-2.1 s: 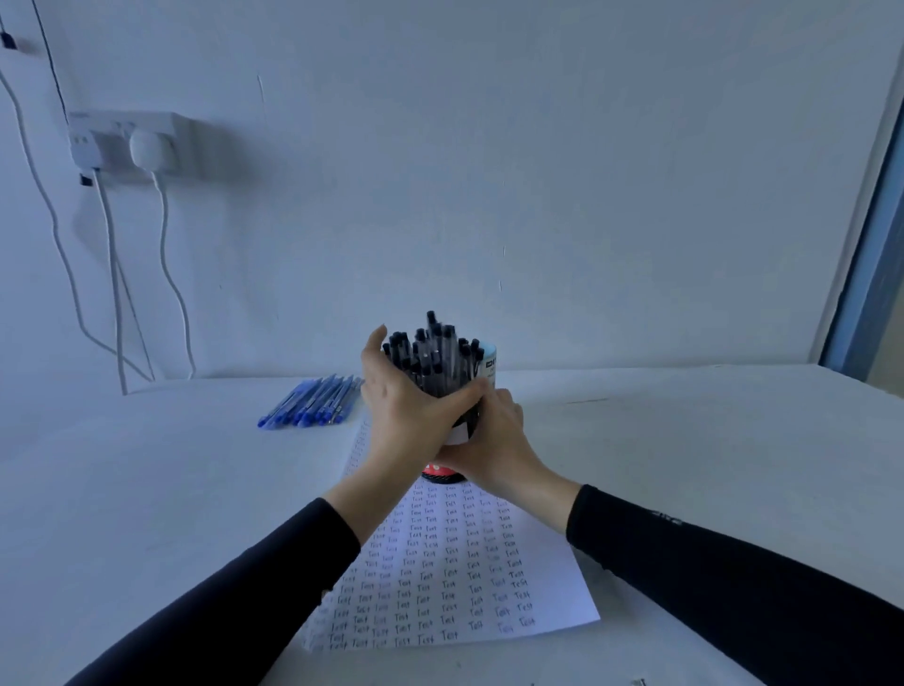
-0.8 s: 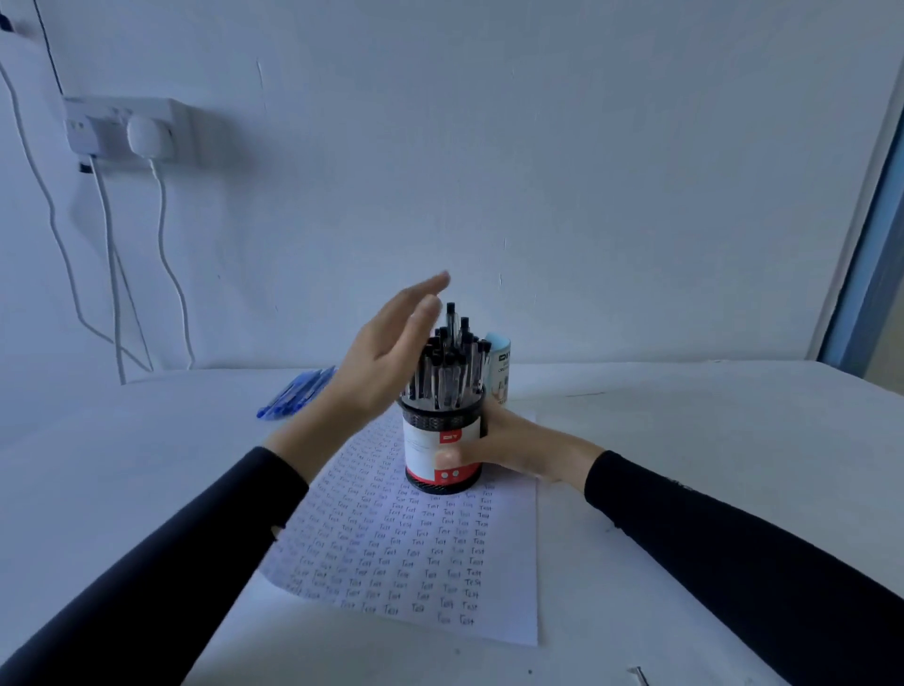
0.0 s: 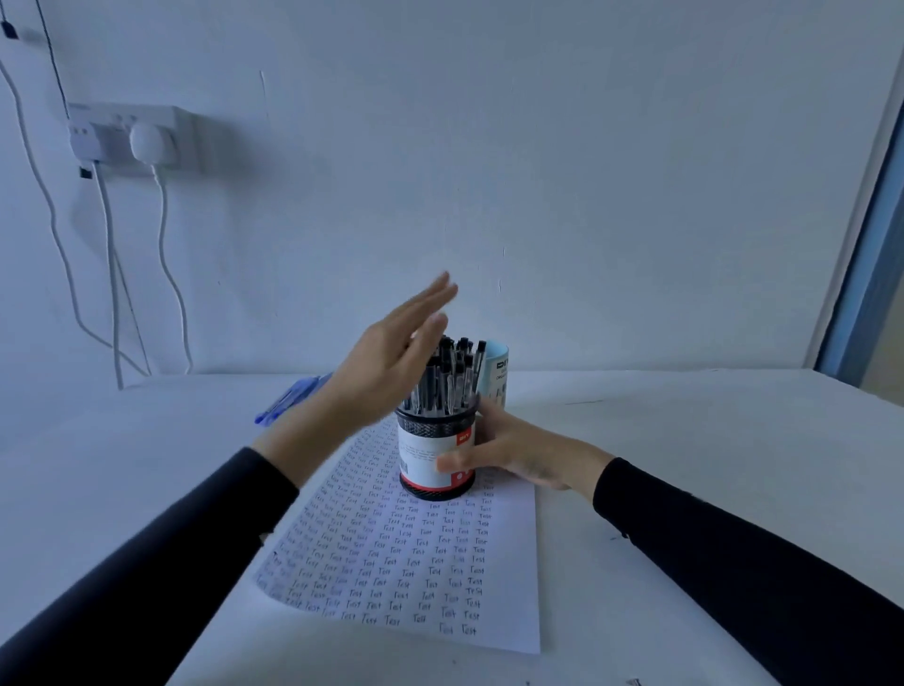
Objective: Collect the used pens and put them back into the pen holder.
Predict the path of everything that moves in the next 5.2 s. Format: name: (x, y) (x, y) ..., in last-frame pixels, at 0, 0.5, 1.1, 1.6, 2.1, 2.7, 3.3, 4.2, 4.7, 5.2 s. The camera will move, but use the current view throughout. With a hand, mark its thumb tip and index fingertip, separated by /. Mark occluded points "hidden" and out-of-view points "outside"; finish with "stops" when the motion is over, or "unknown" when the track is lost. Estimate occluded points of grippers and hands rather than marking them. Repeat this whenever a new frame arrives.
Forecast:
black pen holder with red and white label: (436, 451) (434, 457) (434, 457) (385, 397) (412, 378) (386, 382) stops
bunch of black pens: (449, 371) (443, 372) (436, 374) (378, 334) (413, 326) stops
light blue pen cup: (494, 375) (494, 375) (494, 375) (494, 375) (470, 372) (465, 400) (423, 404) (425, 417) (430, 415) (420, 418)
sheet of paper with handwriting: (420, 537) (420, 537) (420, 537) (446, 514) (452, 505) stops
bunch of blue pens: (290, 400) (290, 400) (290, 400) (290, 400) (290, 400) (290, 400) (294, 376) (230, 420) (236, 401) (281, 337)
left hand: (450, 319)/(463, 289) (476, 362)/(487, 343) (463, 428)/(469, 390) (415, 381)/(405, 346) (442, 365)/(412, 342) (355, 385)/(299, 385) (320, 410)/(292, 411) (293, 432)/(261, 443) (273, 418)/(263, 422) (325, 373)/(328, 373)
right hand: (435, 469)/(428, 403) (425, 471)/(434, 399) (445, 474)/(440, 409) (476, 483)/(467, 427) (463, 384)/(505, 345) (483, 421)/(483, 381) (448, 433)/(453, 387) (448, 435)/(451, 389) (446, 441)/(452, 392) (420, 287)/(405, 275)

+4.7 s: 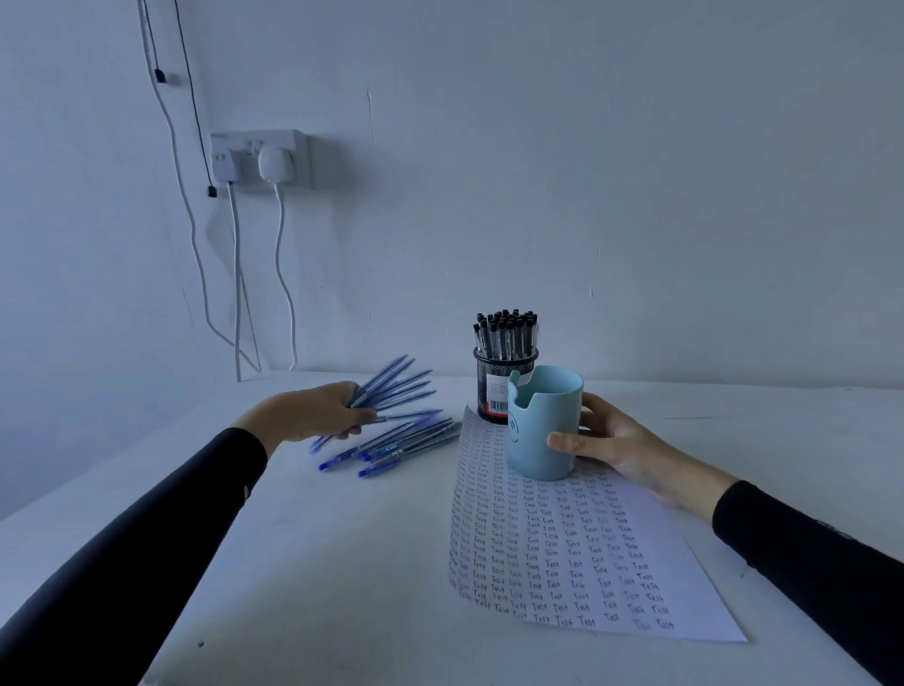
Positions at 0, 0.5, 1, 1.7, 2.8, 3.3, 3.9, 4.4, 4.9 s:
bunch of blue pens: (370, 399) (431, 342) (438, 364) (445, 358) (431, 373) (497, 342) (535, 374) (508, 371) (508, 371)
blue pen: hidden hidden hidden (478, 343) (582, 348) (563, 378) (560, 373) (547, 373) (547, 373)
blue pen: hidden hidden hidden hidden hidden hidden (563, 370) (561, 423) (539, 519)
left hand: (375, 415)/(365, 419) (430, 376)/(431, 376) (445, 404)/(463, 401) (432, 406)/(468, 396) (416, 411)/(434, 401) (462, 355)/(462, 356) (539, 378)/(528, 348) (495, 332)/(496, 336) (432, 452)/(409, 432)
right hand: (548, 449)/(549, 399) (526, 293)/(512, 281) (483, 363)/(460, 357) (490, 337)/(481, 324) (610, 316)/(597, 299) (588, 345)/(577, 338) (576, 339)/(567, 347) (566, 425)/(560, 426) (550, 490)/(531, 488)

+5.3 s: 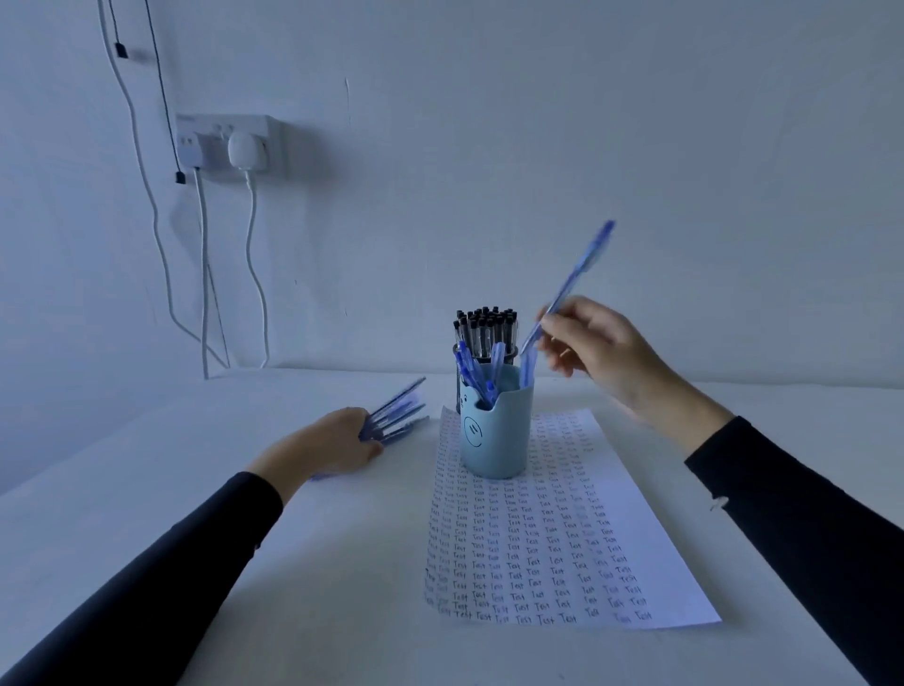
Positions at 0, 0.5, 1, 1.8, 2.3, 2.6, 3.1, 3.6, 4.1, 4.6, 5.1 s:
bunch of blue pens: (379, 424) (377, 422) (460, 328) (457, 342) (435, 348) (436, 349) (402, 332) (410, 342) (412, 346) (414, 349) (455, 360)
blue pen: (565, 290) (501, 369) hidden hidden hidden hidden hidden hidden hidden hidden hidden
blue pen: hidden hidden (479, 311) (476, 333) (528, 343) hidden hidden hidden hidden hidden hidden
blue pen: hidden hidden (414, 421) (414, 438) (409, 465) (411, 464) (398, 460) (526, 314) hidden hidden hidden
blue pen: hidden hidden hidden hidden hidden hidden hidden hidden (532, 349) (536, 306) (531, 375)
blue pen: hidden hidden hidden hidden (448, 334) (449, 337) (409, 316) (418, 325) (420, 329) (421, 332) (479, 346)
left hand: (376, 440)/(363, 440) (372, 432)/(364, 428) (463, 346)/(472, 354) (463, 362)/(482, 356) (443, 354)/(459, 347) (445, 360)/(458, 353) (413, 335)/(428, 325) (420, 340)/(432, 330) (421, 345)/(434, 337) (422, 347)/(436, 339) (468, 369)/(487, 355)
right hand: (541, 326)/(534, 334) (537, 328)/(521, 333) (480, 274)/(475, 275) (494, 287)/(485, 293) (544, 278)/(542, 292) (444, 424)/(444, 428) (409, 435)/(401, 443) (526, 303)/(528, 294) (534, 310)/(533, 320) (512, 334)/(508, 332) (515, 219)/(506, 223)

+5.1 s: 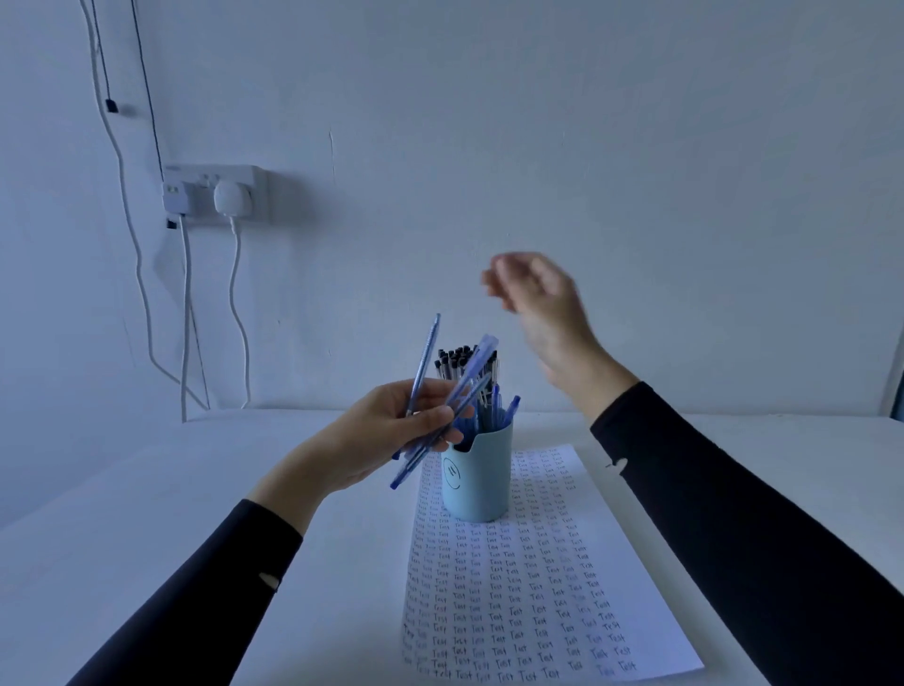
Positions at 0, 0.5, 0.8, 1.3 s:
bunch of blue pens: (434, 403) (391, 384) (435, 358) (475, 409)
blue pen: (459, 386) (525, 336) (504, 419) (504, 419)
left hand: (446, 411)/(466, 397) (409, 379)/(429, 367) (432, 343)/(419, 347) (500, 398)/(516, 366)
right hand: (488, 266)/(480, 270) (582, 262)/(561, 275) (542, 340)/(516, 344) (520, 412)/(510, 396)

